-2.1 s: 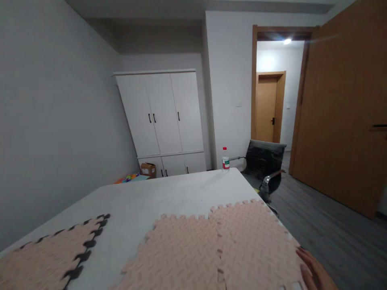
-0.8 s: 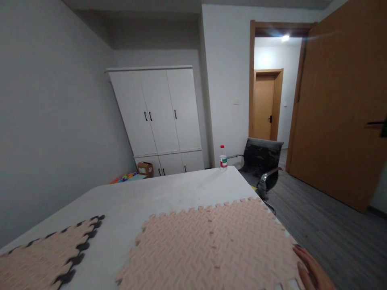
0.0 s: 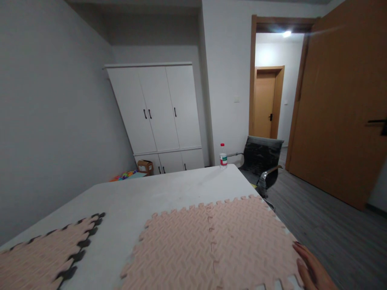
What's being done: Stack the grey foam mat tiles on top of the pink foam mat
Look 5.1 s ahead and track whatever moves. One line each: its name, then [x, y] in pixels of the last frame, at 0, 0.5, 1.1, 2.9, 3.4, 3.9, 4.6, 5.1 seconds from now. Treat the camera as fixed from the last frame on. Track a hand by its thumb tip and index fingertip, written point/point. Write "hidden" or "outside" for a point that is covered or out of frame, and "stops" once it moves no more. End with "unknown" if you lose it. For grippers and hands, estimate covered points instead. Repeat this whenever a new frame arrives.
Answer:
pink foam mat tile: [41, 256] [41, 256] [41, 256] [41, 256] [117, 211] [165, 182] [227, 184] [225, 184]
right hand: [298, 265]/[294, 248] [272, 228]/[268, 214] [222, 209]/[221, 201] [231, 236]/[228, 217] [261, 217]/[255, 209] [248, 188]/[244, 183] unknown

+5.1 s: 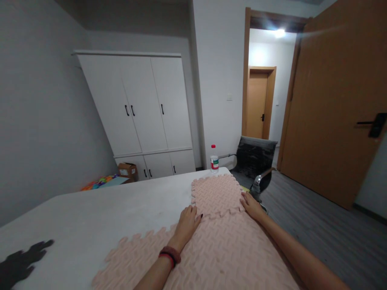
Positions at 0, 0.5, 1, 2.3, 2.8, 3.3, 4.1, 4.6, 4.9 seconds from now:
dark grey foam mat tile: [15, 268] [15, 268] [15, 268] [15, 268] [49, 243] [105, 202] [162, 208] stops
left hand: [200, 215]/[199, 213] [200, 217]/[198, 212] [205, 222]/[215, 215] [118, 261]/[124, 247] unknown
right hand: [242, 200]/[242, 194] [241, 201]/[241, 195] [223, 202]/[226, 193] [221, 213]/[228, 198] [221, 213]/[227, 198] [210, 206]/[214, 201] [183, 218]/[187, 211] [183, 220]/[186, 213] [185, 220]/[187, 214]

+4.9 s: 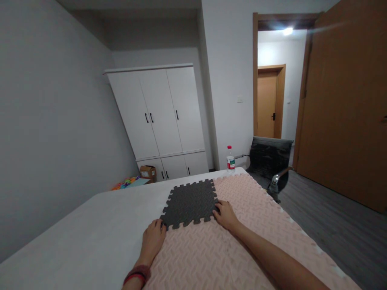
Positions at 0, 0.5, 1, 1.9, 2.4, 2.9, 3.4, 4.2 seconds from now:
left hand: [163, 225]/[163, 223] [164, 226]/[163, 221] [172, 224]/[174, 216] [177, 225]/[173, 215] [202, 197]/[200, 191] [214, 192]/[213, 186] [216, 187]/[215, 183] [219, 207]/[219, 200]
right hand: [214, 211]/[214, 206] [215, 211]/[215, 203] [214, 211]/[211, 203] [200, 211]/[201, 201] [261, 200]/[261, 191] stops

